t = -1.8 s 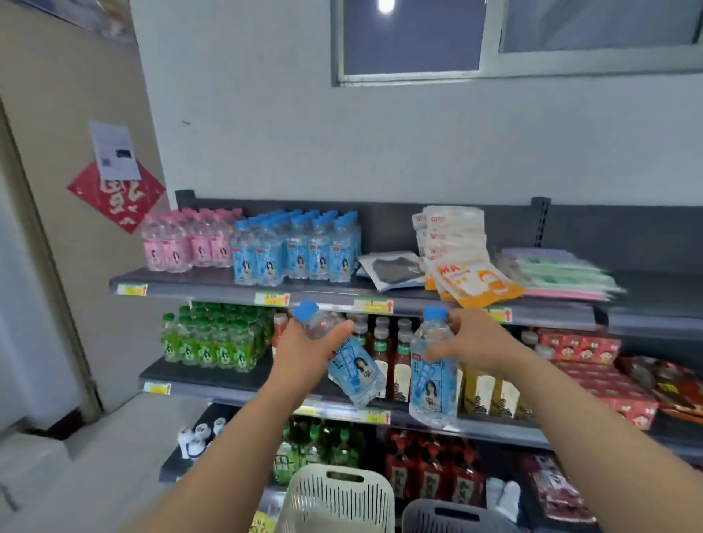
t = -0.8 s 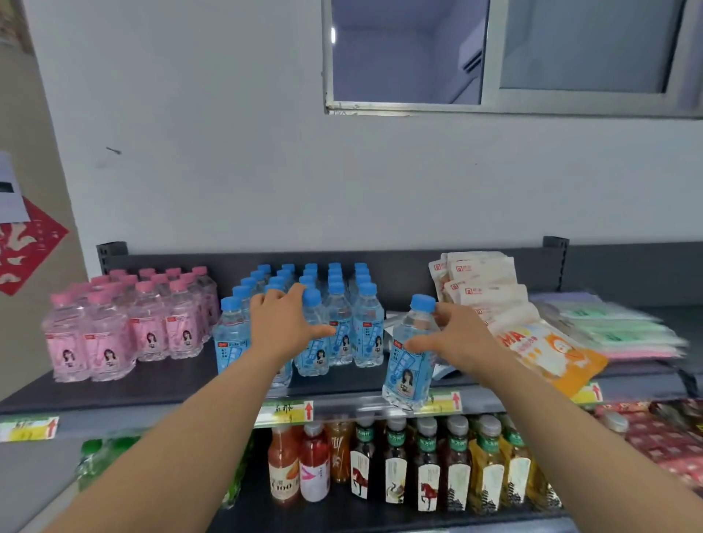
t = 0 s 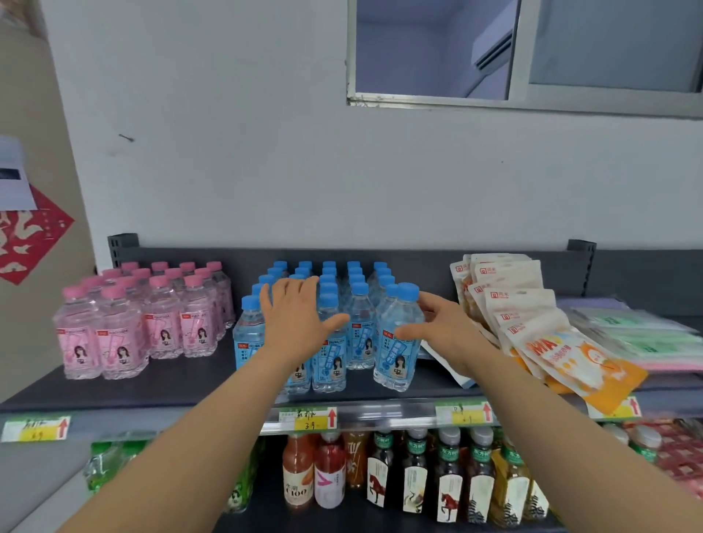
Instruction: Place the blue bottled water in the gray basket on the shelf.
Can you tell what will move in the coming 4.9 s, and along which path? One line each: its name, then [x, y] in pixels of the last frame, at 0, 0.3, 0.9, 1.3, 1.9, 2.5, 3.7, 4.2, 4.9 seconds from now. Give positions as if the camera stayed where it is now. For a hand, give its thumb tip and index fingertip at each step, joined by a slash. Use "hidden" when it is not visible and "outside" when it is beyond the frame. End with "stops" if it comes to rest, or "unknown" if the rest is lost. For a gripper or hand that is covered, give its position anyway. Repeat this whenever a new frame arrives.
blue water bottle: [398, 339] [371, 336] [363, 343] [364, 334] stops
left hand: [349, 311]/[316, 276] [297, 328]/[291, 312] [292, 374]/[287, 360] [336, 388]/[332, 372] outside outside outside outside outside
right hand: [396, 337]/[395, 305] [368, 337]/[377, 297] [368, 339]/[376, 301] [424, 394]/[425, 354] outside outside outside outside outside

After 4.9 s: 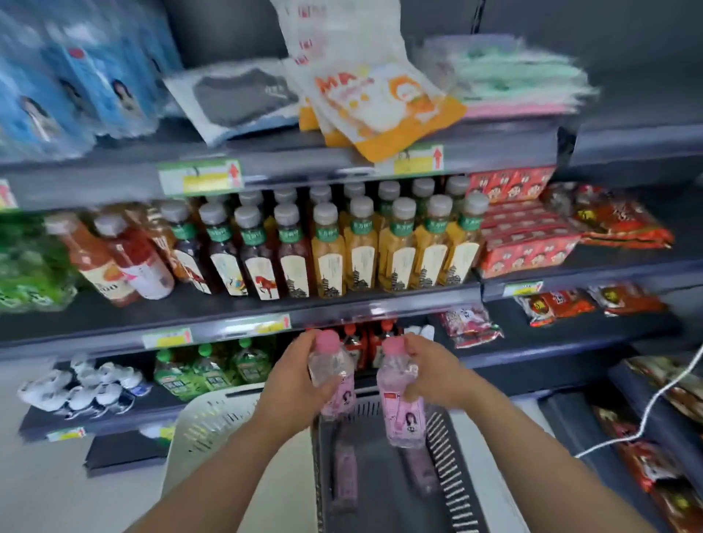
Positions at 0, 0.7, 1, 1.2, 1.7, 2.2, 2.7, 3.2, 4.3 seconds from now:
pink water bottle: [333, 376] outside outside outside outside outside outside outside outside
pink water bottle: [401, 396] [78, 162] [20, 64] outside outside outside outside outside outside
left hand: [343, 377]/[336, 342] outside outside outside outside outside outside outside outside
right hand: [402, 398]/[396, 351] [110, 163]/[45, 18] [66, 80]/outside [44, 77]/outside outside outside outside outside outside

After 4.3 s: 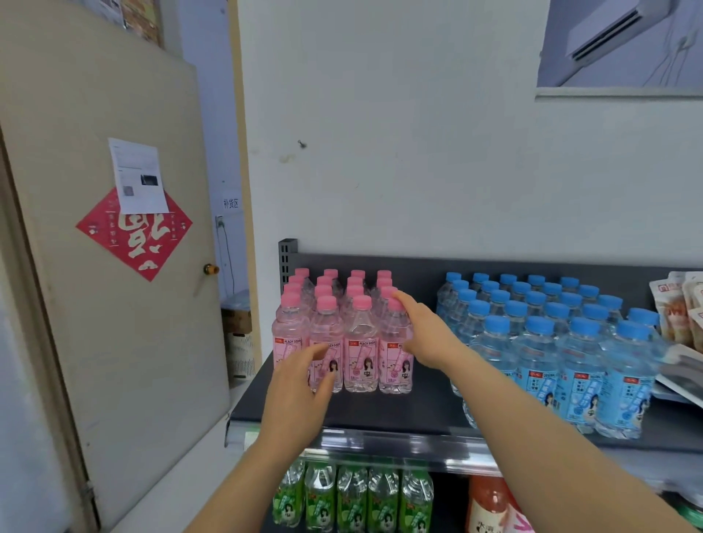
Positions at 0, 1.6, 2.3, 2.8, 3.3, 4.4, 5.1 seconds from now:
left hand: [334, 370]/[328, 342] outside outside unknown

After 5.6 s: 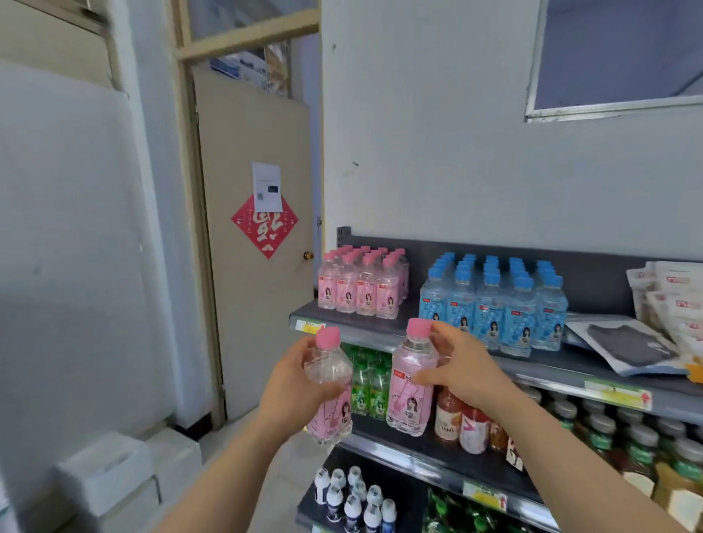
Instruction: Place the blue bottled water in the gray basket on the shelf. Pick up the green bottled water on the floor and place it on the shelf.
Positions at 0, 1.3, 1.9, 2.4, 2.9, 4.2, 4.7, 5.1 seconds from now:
pink water bottle: [328, 387] [316, 283] stops
pink water bottle: [412, 379] [354, 278] [343, 284] [339, 291] stops
left hand: [344, 382]/[327, 338] [321, 284]/[322, 261] [321, 284]/[325, 269] [320, 285]/[322, 265] [309, 279]/[308, 267] outside outside outside
right hand: [412, 383]/[410, 330] [354, 283]/[365, 253] [342, 286]/[356, 258] [340, 289]/[354, 264] [343, 285]/[355, 269] outside outside outside

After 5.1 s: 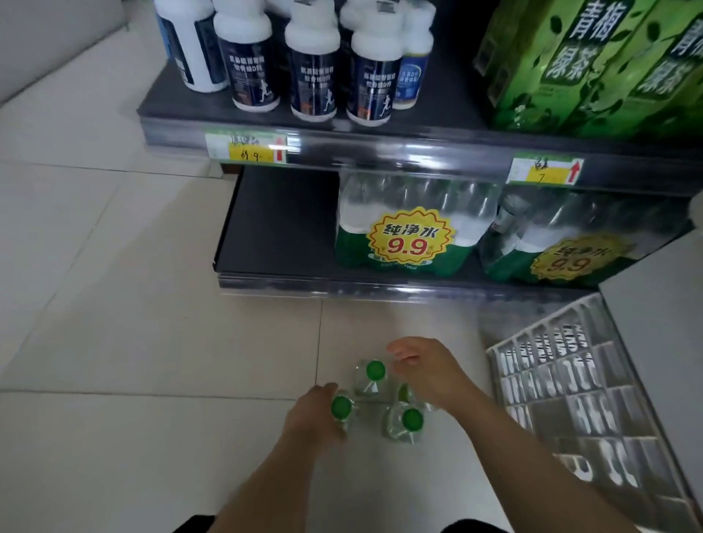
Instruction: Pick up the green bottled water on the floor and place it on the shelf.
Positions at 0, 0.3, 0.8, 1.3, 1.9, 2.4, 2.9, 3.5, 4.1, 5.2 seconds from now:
green water bottle: [342, 411] [343, 404] [314, 332] [303, 314] [301, 313] [225, 170] hidden hidden hidden hidden
green water bottle: [371, 378] [371, 378] [371, 378] [365, 379] [367, 368] [410, 221] hidden hidden hidden hidden
left hand: [346, 436]/[341, 401] [349, 421]/[341, 398] [309, 349]/[311, 304] [303, 329]/[310, 285] [304, 329]/[309, 281] [243, 201]/[243, 103] unknown
right hand: [393, 367]/[387, 352] [403, 366]/[394, 350] [379, 365]/[373, 341] [372, 387]/[362, 343] [362, 379]/[373, 344] [390, 216]/[413, 171] unknown

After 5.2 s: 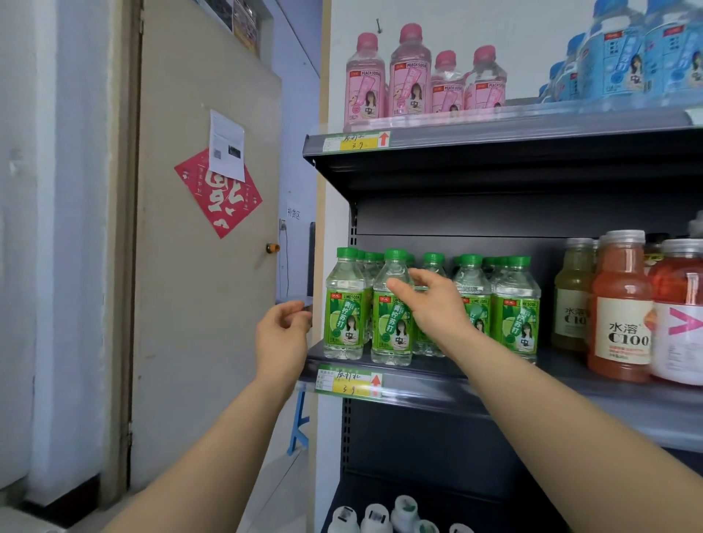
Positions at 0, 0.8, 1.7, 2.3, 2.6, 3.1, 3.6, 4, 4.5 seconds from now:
left hand: [303, 313]/[304, 303] [367, 501]/[372, 482] outside unknown
right hand: [387, 277]/[408, 265] outside outside outside outside outside outside outside outside

